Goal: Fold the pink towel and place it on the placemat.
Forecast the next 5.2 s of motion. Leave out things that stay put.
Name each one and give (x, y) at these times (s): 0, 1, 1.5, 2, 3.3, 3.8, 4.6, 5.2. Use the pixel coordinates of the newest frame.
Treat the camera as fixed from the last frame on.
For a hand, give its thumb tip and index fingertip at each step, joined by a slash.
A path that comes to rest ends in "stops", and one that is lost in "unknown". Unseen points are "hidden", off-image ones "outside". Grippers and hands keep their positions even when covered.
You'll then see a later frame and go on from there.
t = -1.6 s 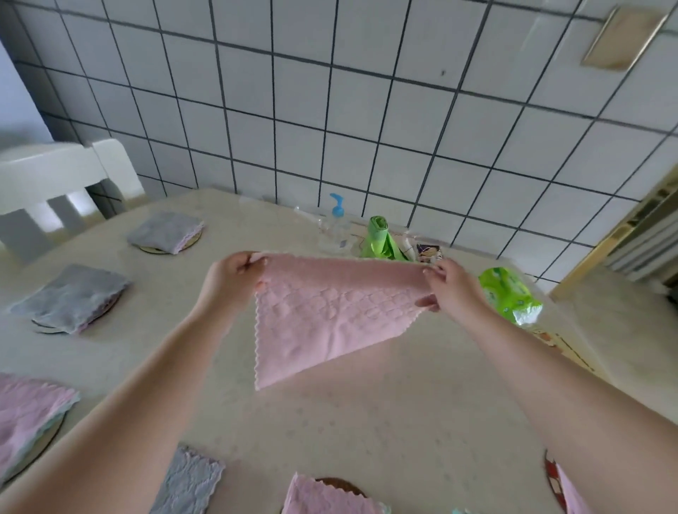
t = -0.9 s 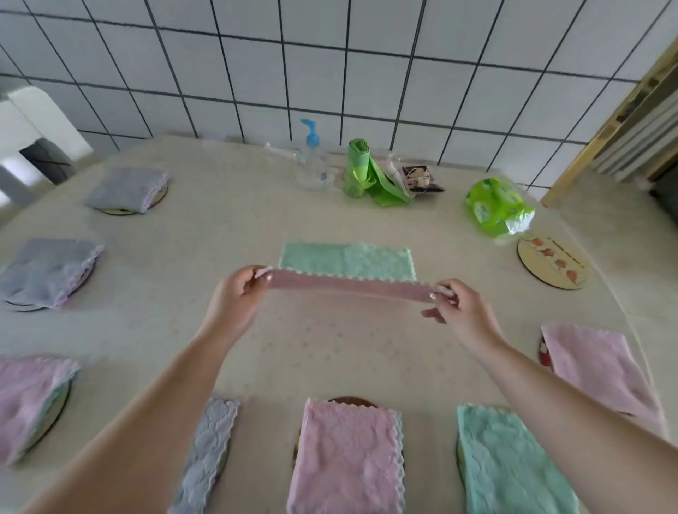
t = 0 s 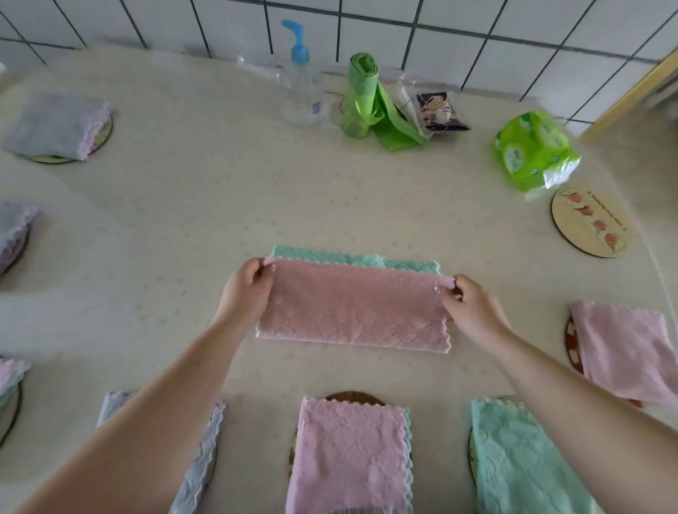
pink towel with green underside: (355, 302) (357, 287) (357, 289) (350, 292) (343, 289) (345, 298) (345, 283) (353, 280)
left hand: (270, 265)/(274, 274) (332, 292)/(326, 293) (295, 319)/(287, 317) (357, 330)/(360, 330) (294, 318)/(308, 308) (301, 321)/(305, 319) (301, 288)/(300, 297) (320, 287)/(324, 260)
right hand: (440, 289)/(446, 301) (378, 306)/(376, 303) (399, 336)/(403, 337) (353, 285)/(345, 284) (392, 326)/(384, 309) (394, 323)/(387, 316) (385, 301)/(386, 310) (383, 301)/(378, 271)

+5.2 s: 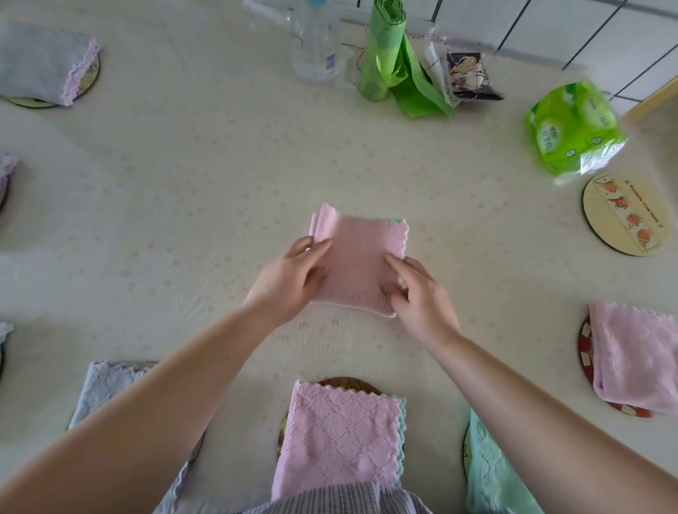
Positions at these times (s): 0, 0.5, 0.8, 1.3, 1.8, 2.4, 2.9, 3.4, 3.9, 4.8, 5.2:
pink towel with green underside: (357, 263) (358, 258) (355, 258) (355, 283) (435, 360) (646, 347) (662, 239) (631, 209) (637, 211) stops
left hand: (321, 267)/(327, 238) (345, 272)/(342, 241) (348, 278)/(338, 234) (316, 280)/(305, 252) (393, 353)/(407, 341) (585, 345)/(623, 323) (622, 234)/(632, 204) (600, 203)/(597, 177) (591, 247)/(595, 234) (596, 329)/(593, 319) (527, 390)/(521, 376)
right hand: (388, 286)/(385, 254) (363, 277)/(374, 238) (359, 284)/(368, 238) (383, 285)/(386, 289) (471, 364)/(475, 366) outside outside (660, 219)/(652, 194) outside (667, 362)/(655, 330) outside

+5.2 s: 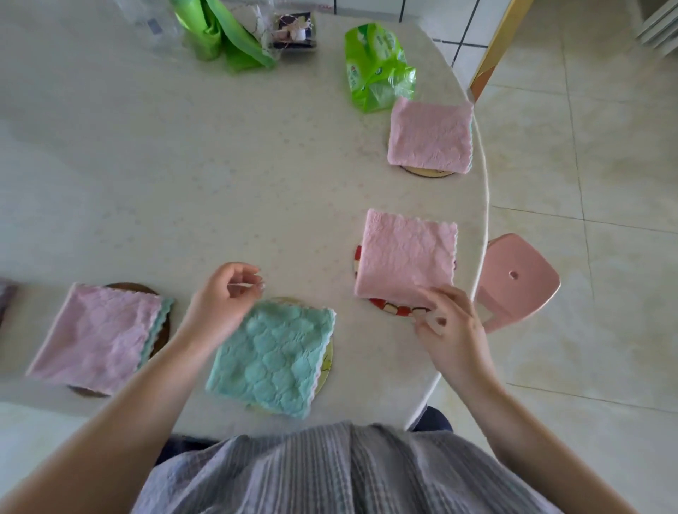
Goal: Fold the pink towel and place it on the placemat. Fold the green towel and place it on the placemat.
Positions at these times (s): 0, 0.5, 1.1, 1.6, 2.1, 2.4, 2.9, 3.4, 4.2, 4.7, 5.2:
green towel: (273, 356) (290, 348) (293, 349) (293, 348) (315, 351) stops
pink towel with green edge: (101, 339) (101, 339) (101, 339) (101, 339) (101, 339) (121, 339) (128, 339) (133, 339) (166, 336) stops
left hand: (263, 282)/(261, 271) (226, 358)/(224, 352) (227, 363)/(222, 353) (258, 385)/(263, 322) (40, 319)/(49, 307) (54, 337)/(60, 336) (62, 334)/(54, 339) (61, 369)/(97, 317) outside outside outside
right hand: (413, 319)/(414, 287) (305, 368)/(312, 379) (304, 370)/(321, 369) (294, 387)/(305, 338) (167, 348)/(172, 324) (146, 341)/(170, 331) (144, 336)/(158, 332) (117, 367)/(131, 318) outside outside outside

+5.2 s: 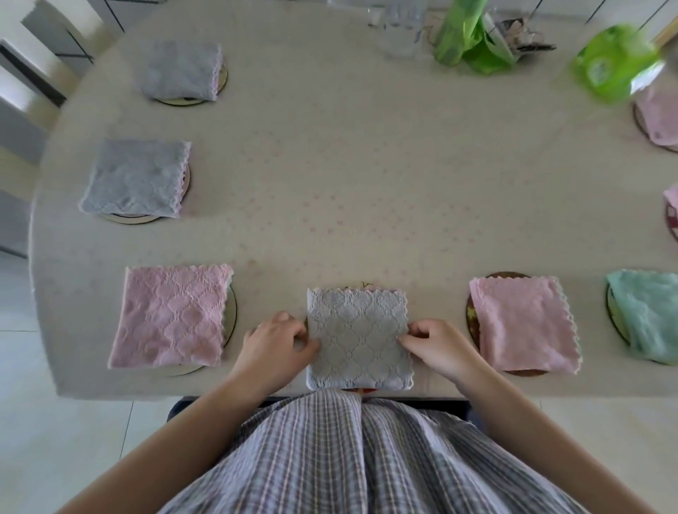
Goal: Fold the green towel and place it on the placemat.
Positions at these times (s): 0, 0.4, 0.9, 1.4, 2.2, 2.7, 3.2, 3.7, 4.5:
pink towel with green edge: (171, 316) (171, 316) (171, 316) (189, 316) (173, 324) (163, 300) (163, 300) (163, 300) hidden
left hand: (319, 336)/(301, 347) (265, 324)/(266, 323) (112, 326)/(110, 318) (133, 321)/(115, 340) (125, 346)/(142, 324) (94, 159)/(97, 147) (116, 146)/(124, 141) (127, 90)/(132, 89) (148, 85)/(146, 73)
right hand: (398, 337)/(405, 348) (362, 285)/(365, 288) (231, 324)/(236, 318) (209, 323)/(225, 340) (200, 341)/(200, 328) (99, 224)/(104, 207) (110, 209)/(106, 191) (147, 159)/(137, 146) (198, 90)/(203, 88)

